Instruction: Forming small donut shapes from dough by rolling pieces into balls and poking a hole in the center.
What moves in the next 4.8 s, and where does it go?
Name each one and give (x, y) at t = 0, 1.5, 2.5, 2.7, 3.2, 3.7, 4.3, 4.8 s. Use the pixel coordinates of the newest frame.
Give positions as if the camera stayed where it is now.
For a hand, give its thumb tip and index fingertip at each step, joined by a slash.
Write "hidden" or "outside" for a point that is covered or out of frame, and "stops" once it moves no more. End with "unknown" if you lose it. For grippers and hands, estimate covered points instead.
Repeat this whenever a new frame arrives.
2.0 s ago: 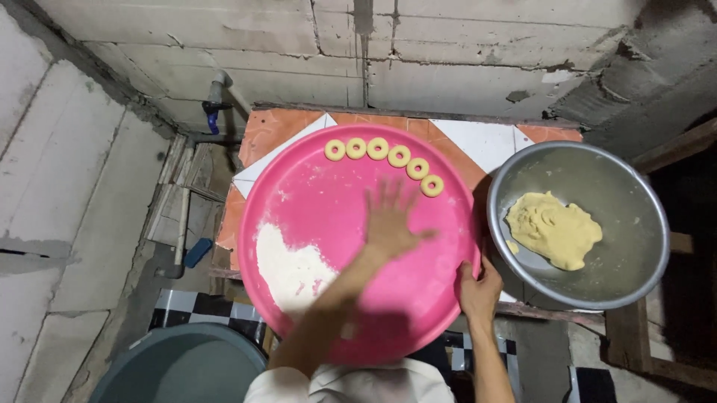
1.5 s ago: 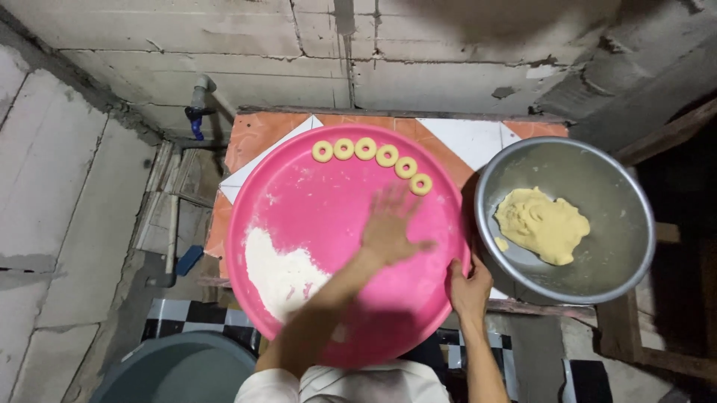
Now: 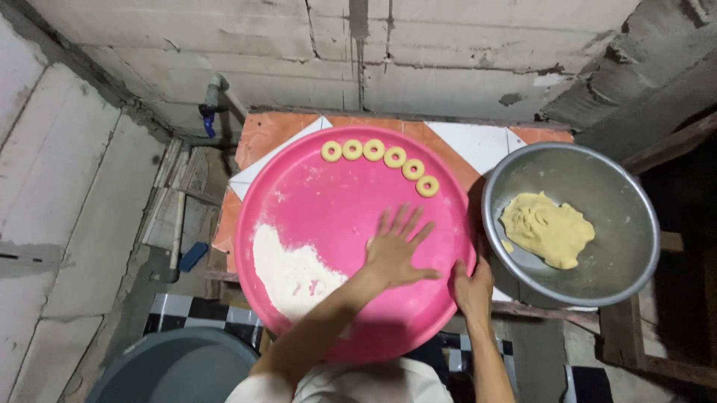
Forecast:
left hand: (441, 279)/(434, 222) (413, 265)/(390, 211) (399, 245)/(374, 194) (443, 274)/(433, 219) (435, 277)/(423, 223) (424, 259)/(421, 224) (460, 269)/(447, 219) (439, 258)/(430, 216)

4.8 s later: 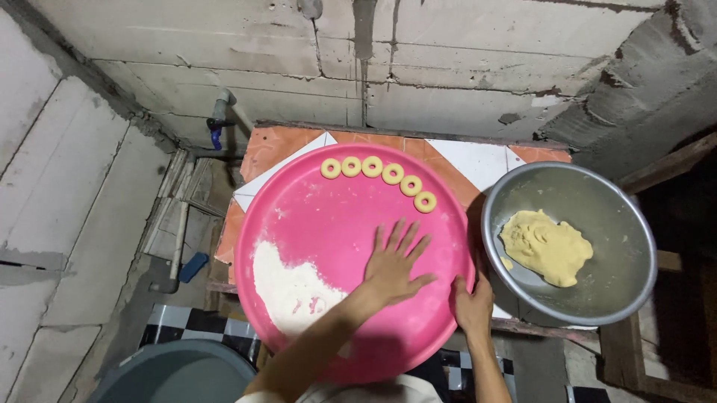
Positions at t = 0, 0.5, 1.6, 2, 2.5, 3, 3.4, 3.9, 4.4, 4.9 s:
left hand: (439, 275)/(430, 233) (435, 277)/(418, 235) (448, 279)/(437, 238) (397, 265)/(374, 216) (385, 242)/(361, 200) (394, 222)/(376, 188) (441, 254)/(433, 214) (426, 264)/(419, 229) (420, 283)/(407, 238) (392, 249)/(369, 207)

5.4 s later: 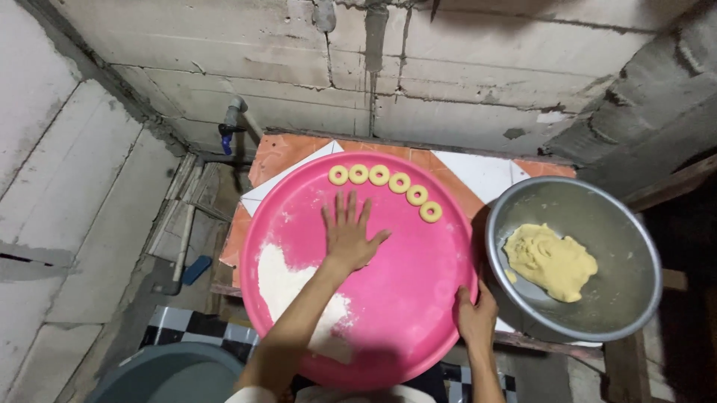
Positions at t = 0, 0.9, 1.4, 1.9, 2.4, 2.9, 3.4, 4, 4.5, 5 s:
small yellow dough ball: hidden hidden hidden hidden hidden hidden hidden (369, 273) (368, 287) (367, 308)
left hand: (391, 229)/(369, 196) (453, 282)/(439, 235) (444, 287)/(435, 249) (422, 285)/(411, 244) (386, 256)/(372, 219) (381, 228)/(360, 195) (402, 231)/(385, 201) (379, 253)/(377, 227) (332, 250)/(375, 217) (315, 240)/(375, 210)
right hand: (464, 286)/(472, 274) (464, 287)/(469, 273) (463, 287)/(465, 273) (465, 287)/(466, 272) (464, 288)/(466, 277) (462, 287)/(465, 275) (462, 288)/(462, 278) (456, 310)/(471, 284) (396, 269)/(409, 228) (369, 329)/(372, 269)

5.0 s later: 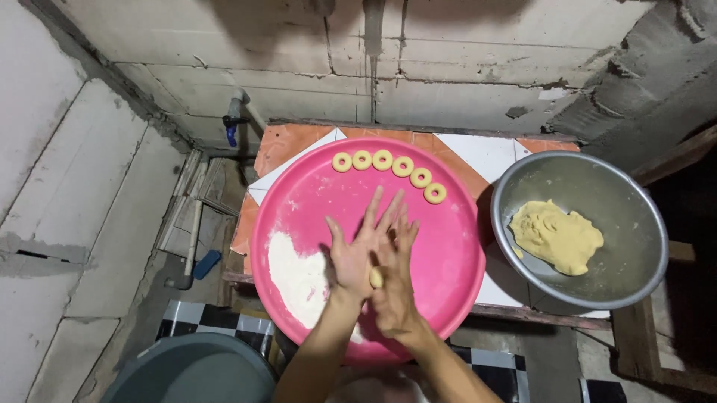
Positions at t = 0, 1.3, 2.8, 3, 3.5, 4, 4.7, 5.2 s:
small yellow dough ball: (376, 278) hidden (390, 272) (389, 274) (388, 279) hidden hidden hidden
left hand: (324, 216)/(381, 186) (375, 250)/(406, 234) (370, 263)/(366, 194) (383, 243)/(394, 207) (337, 238)/(383, 200) (380, 243)/(397, 220) (347, 308)/(355, 248) (348, 251)/(402, 233)
right hand: (379, 294)/(380, 237) (361, 255)/(374, 199) (370, 266)/(383, 222) (366, 272)/(388, 225) (379, 280)/(384, 216) (358, 316)/(377, 250) (366, 265)/(393, 212) (357, 266)/(376, 221)

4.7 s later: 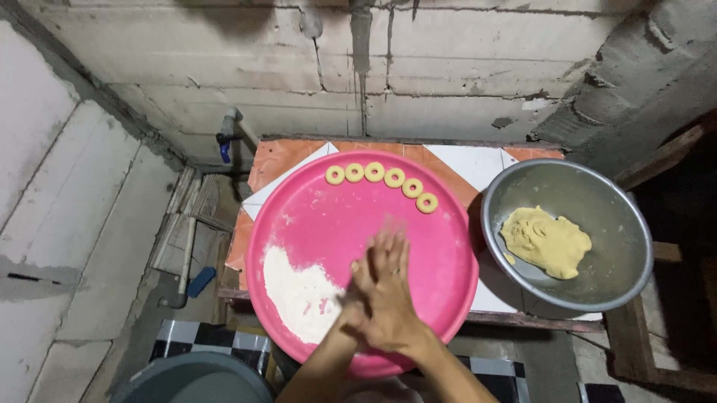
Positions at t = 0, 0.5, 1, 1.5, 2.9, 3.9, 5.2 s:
small yellow dough ball: hidden hidden (364, 297) hidden hidden (384, 271) hidden
left hand: (346, 319)/(352, 259) (345, 263)/(397, 244) (310, 243)/(360, 213) (390, 266)/(388, 221) (293, 255)/(268, 238) (348, 234)/(366, 223) (365, 258)/(415, 241)
right hand: (364, 276)/(388, 224) (354, 277)/(372, 232) (336, 337)/(325, 289) (382, 264)/(372, 258) (351, 237)/(359, 209) (378, 281)/(378, 252) (370, 265)/(392, 215)

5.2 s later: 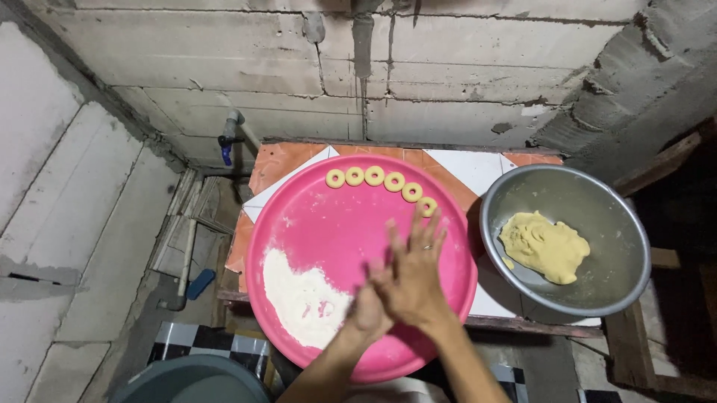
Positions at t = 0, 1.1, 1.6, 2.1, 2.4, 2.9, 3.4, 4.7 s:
left hand: (364, 259)/(415, 243) (363, 245)/(407, 230) (373, 251)/(403, 228) (364, 242)/(389, 218) (369, 260)/(392, 218) (378, 253)/(379, 218) (376, 265)/(407, 238) (353, 272)/(380, 236)
right hand: (369, 265)/(392, 216) (359, 277)/(364, 223) (383, 247)/(403, 197) (345, 266)/(373, 233) (371, 256)/(394, 209) (372, 281)/(391, 226) (362, 263)/(386, 212) (386, 266)/(403, 214)

